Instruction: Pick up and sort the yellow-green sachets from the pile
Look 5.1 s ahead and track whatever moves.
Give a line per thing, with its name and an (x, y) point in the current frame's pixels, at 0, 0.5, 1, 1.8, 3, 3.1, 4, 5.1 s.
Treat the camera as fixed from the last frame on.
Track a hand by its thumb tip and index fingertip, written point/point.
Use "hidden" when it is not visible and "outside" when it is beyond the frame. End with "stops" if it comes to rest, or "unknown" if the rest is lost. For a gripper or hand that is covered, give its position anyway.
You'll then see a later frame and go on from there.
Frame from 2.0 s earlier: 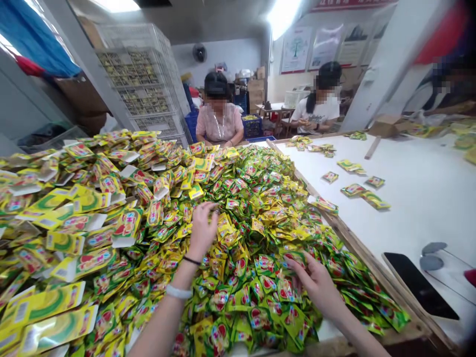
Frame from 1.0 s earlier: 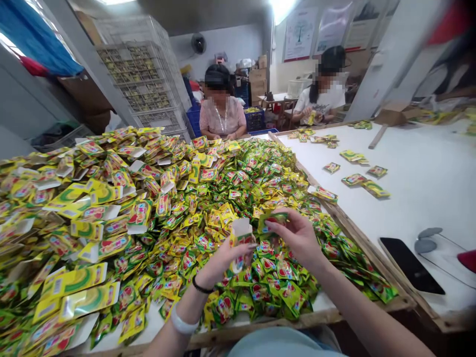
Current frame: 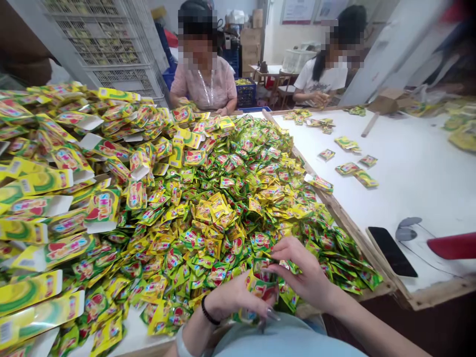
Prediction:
yellow printed carton: (262, 291) (281, 255) (382, 184) stops
yellow printed carton: hidden hidden hidden (128, 201) (143, 194) (144, 194) (247, 273) (341, 175)
yellow-green sachets: hidden hidden (255, 205) (244, 228) (271, 229) (273, 227) (258, 272) hidden
left hand: (278, 317)/(268, 303) (289, 281)/(280, 238) (245, 198)/(245, 200) (234, 219)/(241, 225) unknown
right hand: (275, 266)/(272, 261) (302, 249)/(295, 253) (261, 215)/(260, 205) (255, 226)/(257, 231) (273, 227)/(271, 227) (275, 227)/(272, 225) (265, 271)/(254, 271) (230, 252)/(227, 250)

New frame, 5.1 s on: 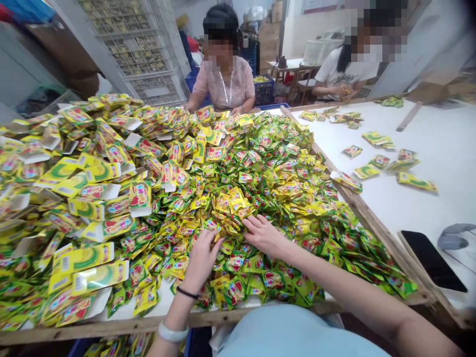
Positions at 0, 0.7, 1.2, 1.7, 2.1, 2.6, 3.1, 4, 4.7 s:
yellow printed carton: hidden (162, 175) (172, 155) (267, 216) (251, 227) (262, 250) (274, 262) (316, 215) (337, 184)
yellow-green sachets: hidden (239, 224) (273, 223) (289, 234) (266, 254) (269, 246) hidden hidden hidden
left hand: (223, 240)/(222, 234) (239, 232)/(240, 222) (179, 177)/(189, 174) (253, 251)/(275, 253) (263, 225)/(257, 210) (282, 265)/(279, 250) (293, 291)/(276, 237) (251, 234)/(249, 219) (250, 229)/(255, 226)
right hand: (247, 240)/(245, 238) (244, 231)/(243, 215) (276, 227)/(271, 224) (289, 228)/(279, 225) (274, 268)/(263, 256) (274, 251)/(265, 252) (286, 283)/(276, 282) (327, 215)/(332, 216) (271, 236)/(272, 235)

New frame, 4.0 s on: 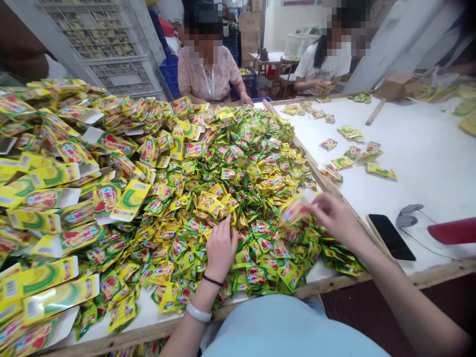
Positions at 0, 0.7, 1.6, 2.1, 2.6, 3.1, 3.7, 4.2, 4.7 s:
yellow printed carton: (295, 208) (315, 177) stops
yellow printed carton: (131, 199) (131, 199) (130, 194) (209, 221) (238, 242) (246, 257) (250, 280) (255, 266) (304, 189)
yellow-green sachets: hidden (243, 236) (257, 242) (242, 248) (248, 277) (256, 233) (261, 268) hidden hidden
left hand: (235, 232)/(232, 217) (232, 228)/(238, 224) (144, 197)/(122, 178) (205, 224)/(217, 212) (234, 233)/(254, 231) (266, 272)/(261, 255) (271, 312)/(268, 269) (272, 302)/(268, 287) (258, 258)/(252, 229)
right hand: (306, 208)/(310, 208) (252, 233)/(254, 232) (256, 246)/(258, 245) (245, 255)/(240, 250) (262, 282)/(246, 275) (255, 238)/(251, 235) (277, 276)/(263, 277) (272, 259)/(267, 261) (315, 202)/(313, 189)

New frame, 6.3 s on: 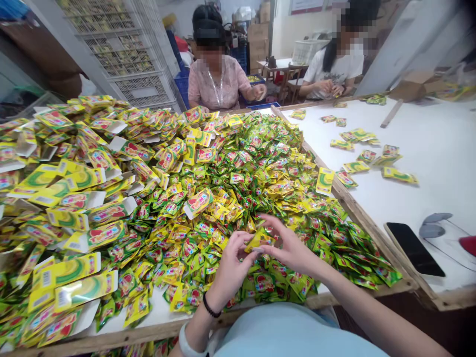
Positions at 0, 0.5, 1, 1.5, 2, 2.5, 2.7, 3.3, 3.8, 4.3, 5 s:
yellow printed carton: (199, 203) (205, 199) (248, 219) (260, 253) (265, 269) (324, 182) (365, 171) stops
yellow printed carton: hidden hidden hidden hidden hidden hidden hidden (108, 213) (108, 213) (82, 216) (249, 250)
yellow-green sachets: (258, 241) (276, 234) (268, 236) (267, 224) (271, 263) hidden hidden hidden hidden hidden hidden
yellow-green sachets: hidden hidden hidden hidden hidden hidden (269, 235) (245, 237) (253, 228) (277, 231) (256, 236)
left hand: (260, 252)/(259, 241) (204, 210)/(199, 189) (250, 241)/(223, 201) (280, 255)/(276, 250) (282, 289)/(280, 261) (239, 245)/(240, 236) (225, 245)/(218, 235) (237, 234)/(240, 232) (201, 209)/(205, 204) (112, 216)/(105, 209) (262, 271)/(263, 257)
right hand: (261, 246)/(261, 227) (274, 240)/(273, 241) (269, 232)/(259, 233) (273, 230)/(272, 224) (283, 265)/(277, 271) (327, 204)/(326, 192) (268, 239)/(265, 227) (257, 229)/(256, 236) (255, 233)/(259, 236) (277, 239)/(279, 238) (260, 243)/(251, 240)

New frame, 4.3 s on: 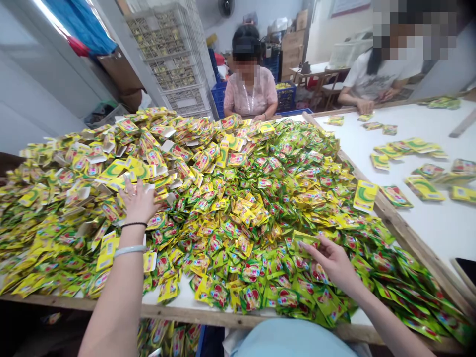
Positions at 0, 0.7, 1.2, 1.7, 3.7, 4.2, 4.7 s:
yellow printed carton: (141, 201) (277, 254) (285, 268) (298, 268) hidden hidden hidden
yellow-green sachets: (306, 241) (286, 241) (295, 254) hidden hidden hidden hidden
bunch of yellow cartons: hidden hidden hidden hidden (126, 227) (219, 175) (241, 202)
left hand: (160, 204)/(155, 198) (289, 277)/(291, 264) (293, 287)/(298, 261) (313, 298)/(312, 284) (89, 235)/(108, 219) (210, 163)/(205, 158) (162, 237)/(152, 230)
right hand: (305, 249)/(307, 249) (290, 248)/(281, 243) (307, 260)/(299, 257) (307, 268)/(302, 264) unknown

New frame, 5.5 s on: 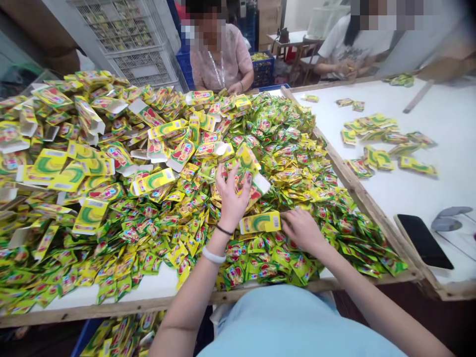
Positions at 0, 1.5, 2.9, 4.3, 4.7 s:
yellow-green sachets: hidden (261, 246) (288, 253) hidden hidden
yellow printed carton: hidden hidden (275, 257) (369, 155) hidden
left hand: (246, 184)/(239, 169) (251, 241)/(253, 251) (293, 272)/(297, 258) (252, 228)/(256, 217) (247, 229)/(247, 230)
right hand: (285, 221)/(282, 218) (275, 237)/(275, 243) (299, 255)/(287, 254) (305, 230)/(296, 218) (293, 232)/(285, 233)

